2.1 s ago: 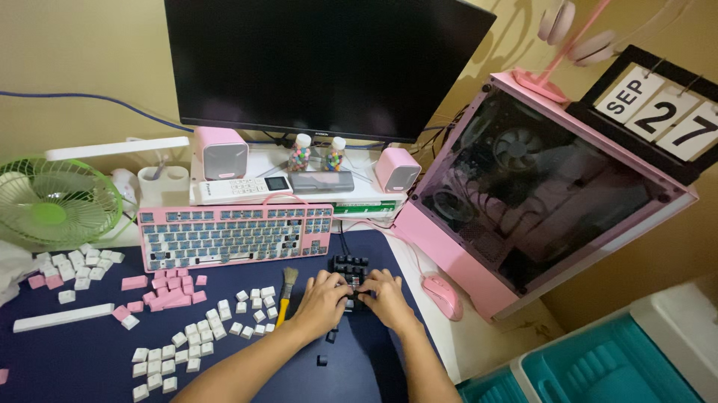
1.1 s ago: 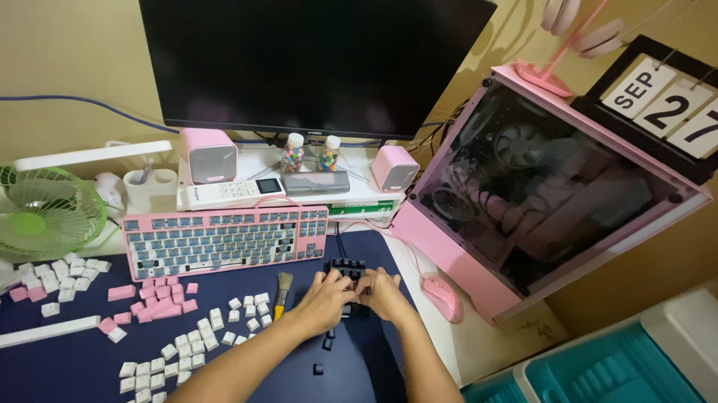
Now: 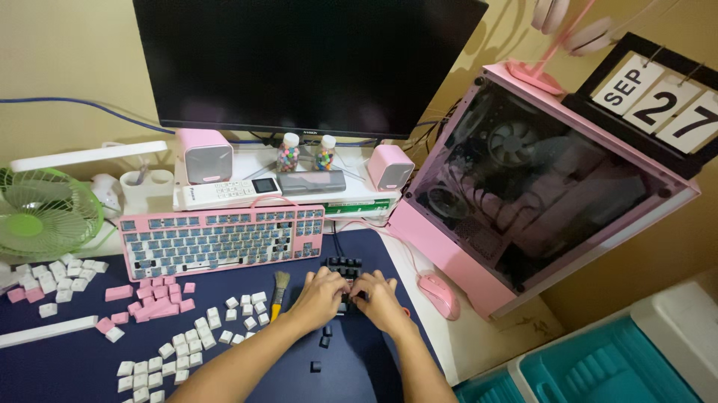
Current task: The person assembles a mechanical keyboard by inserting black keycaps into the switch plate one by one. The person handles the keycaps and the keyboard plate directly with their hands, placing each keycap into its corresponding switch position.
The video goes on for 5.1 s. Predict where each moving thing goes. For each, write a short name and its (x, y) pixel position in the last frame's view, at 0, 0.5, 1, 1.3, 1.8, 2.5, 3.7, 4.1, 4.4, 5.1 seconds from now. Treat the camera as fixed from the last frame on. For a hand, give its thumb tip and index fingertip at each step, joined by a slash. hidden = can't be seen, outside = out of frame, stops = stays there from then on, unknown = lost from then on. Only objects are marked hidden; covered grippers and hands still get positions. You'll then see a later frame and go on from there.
left hand: (340, 292)/(345, 293) (338, 292)/(342, 290) (351, 283)/(350, 281) (351, 286)/(350, 282) (345, 291)/(346, 289) (342, 295)/(347, 293) (344, 296)/(350, 295) (340, 298)/(349, 294) (326, 308)/(327, 304) (330, 324)/(331, 317)
right hand: (356, 303)/(353, 298) (357, 298)/(350, 290) (357, 293)/(356, 284) (356, 298)/(358, 290) (356, 302)/(356, 294) (358, 302)/(354, 297) (361, 303)/(355, 302) (365, 301)/(358, 297) (351, 338)/(348, 332) (329, 335)/(335, 326)

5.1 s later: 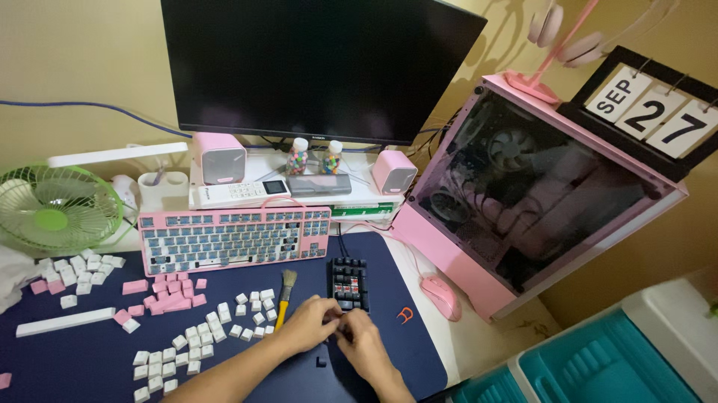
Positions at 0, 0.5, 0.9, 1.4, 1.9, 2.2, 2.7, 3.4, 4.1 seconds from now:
black keycap: (338, 326) (344, 306) (341, 304) (350, 299) (348, 281) stops
left hand: (337, 323)/(337, 316) (345, 303)/(347, 297) (343, 312)/(346, 300) (347, 305)/(350, 293) (341, 284)/(344, 278) (340, 284)/(350, 279) stops
right hand: (336, 333)/(342, 324) (346, 319)/(348, 303) (345, 319)/(345, 303) (350, 313)/(351, 300) (357, 286)/(356, 274) (355, 286)/(353, 274) (356, 284)/(353, 278) (357, 287)/(355, 284) (359, 287)/(356, 286)

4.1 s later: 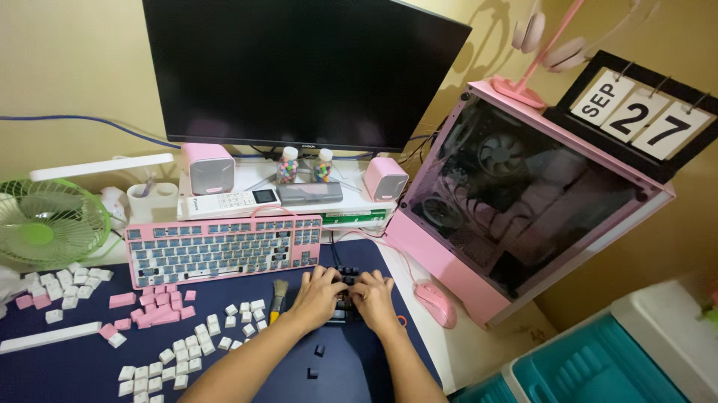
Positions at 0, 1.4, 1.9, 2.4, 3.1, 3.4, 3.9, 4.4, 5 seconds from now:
black keycap: hidden (311, 332) (312, 329) (313, 323) (319, 322) (330, 305) (334, 290) stops
left hand: (336, 297)/(346, 289) (328, 290)/(341, 286) (308, 338)/(315, 321) (309, 328)/(314, 320) (314, 324)/(314, 314) (327, 299)/(325, 296) (325, 292)/(327, 287) (328, 296)/(329, 293) (327, 298)/(327, 294)
right hand: (354, 295)/(351, 295) (361, 297)/(355, 290) (366, 292)/(364, 282) (347, 316)/(346, 312) (320, 338)/(319, 325) (325, 315)/(331, 301) (339, 300)/(341, 292) (337, 301)/(335, 289) (340, 299)/(335, 296)

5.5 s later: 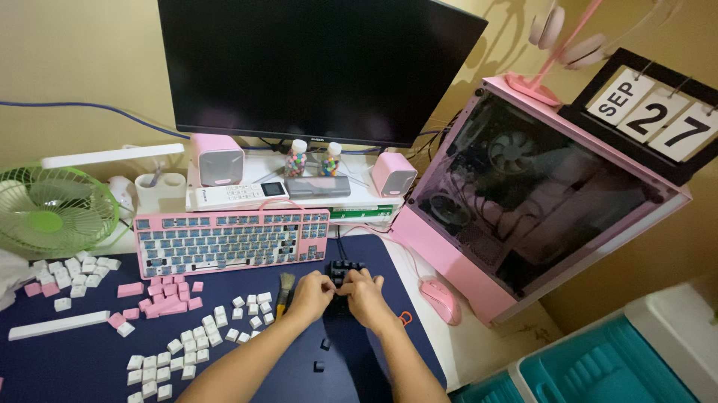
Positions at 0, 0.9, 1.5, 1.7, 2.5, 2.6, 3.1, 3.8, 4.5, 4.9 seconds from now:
black keycap: (325, 344) (325, 344) (327, 339) (332, 331) (337, 297) (339, 295) (340, 287) stops
left hand: (332, 291)/(332, 289) (291, 315)/(302, 303) (319, 340)/(321, 335) (332, 331)/(333, 326) (335, 310)/(337, 293) (336, 312)/(339, 293) (330, 292)/(334, 287) (332, 293)/(341, 289) (336, 292)/(342, 290) (330, 290)/(337, 286)
right hand: (353, 297)/(339, 295) (337, 299)/(329, 294) (328, 351)/(328, 337) (330, 339)/(337, 332) (339, 318)/(334, 301) (337, 314)/(334, 300) (348, 295)/(347, 284) (350, 291)/(346, 284) (350, 290)/(348, 291) (353, 293)/(347, 290)

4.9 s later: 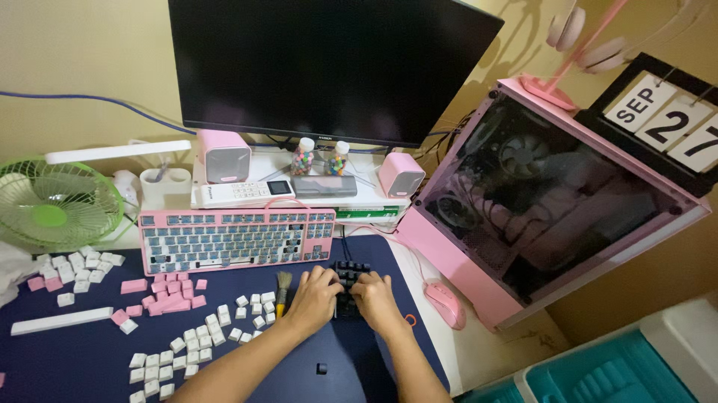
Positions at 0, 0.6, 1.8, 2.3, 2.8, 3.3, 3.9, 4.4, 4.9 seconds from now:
left hand: (334, 294)/(342, 291) (334, 295)/(343, 290) (332, 299)/(342, 292) (333, 300)/(344, 294) (337, 310)/(351, 302) (336, 309)/(347, 302) (336, 309)/(345, 304) (343, 316)/(345, 310) (342, 319)/(345, 310)
right hand: (357, 298)/(352, 295) (360, 299)/(349, 298) (356, 297)/(351, 296) (363, 301)/(349, 299) (368, 296)/(358, 295) (364, 312)/(353, 306) (361, 309)/(351, 307) (365, 311)/(351, 305) (367, 308)/(355, 301)

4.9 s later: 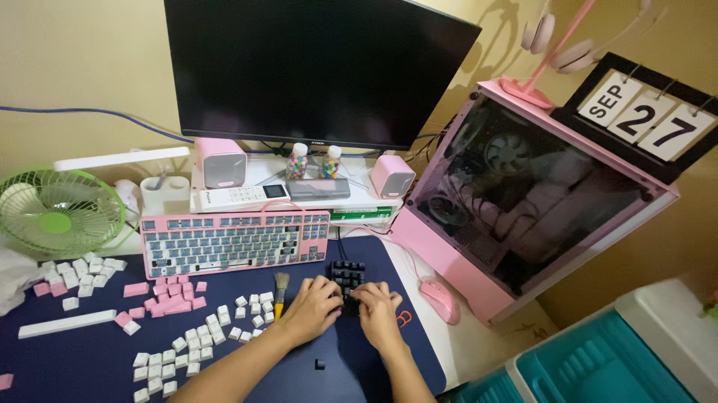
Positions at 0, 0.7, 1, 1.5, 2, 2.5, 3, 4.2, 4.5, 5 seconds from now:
black keycap: (320, 364) (324, 364) (324, 364) (357, 287) (353, 289) (352, 288) (352, 289) (353, 292) hidden hidden
left hand: (339, 314)/(342, 305) (326, 303)/(330, 296) (328, 301)/(332, 296) (337, 301)/(344, 291) (340, 300)/(345, 292) (341, 300)/(347, 292) (340, 299)/(350, 290) (332, 297)/(341, 290) (322, 300)/(330, 290) (327, 303)/(335, 288)
right hand: (363, 303)/(352, 297) (321, 372)/(318, 359) (324, 370)/(324, 358) (359, 294)/(362, 284) (356, 297)/(355, 288) (357, 293)/(356, 291) (357, 289)/(358, 286) (359, 286)/(365, 287) (335, 302)/(341, 294) (330, 306)/(358, 275)

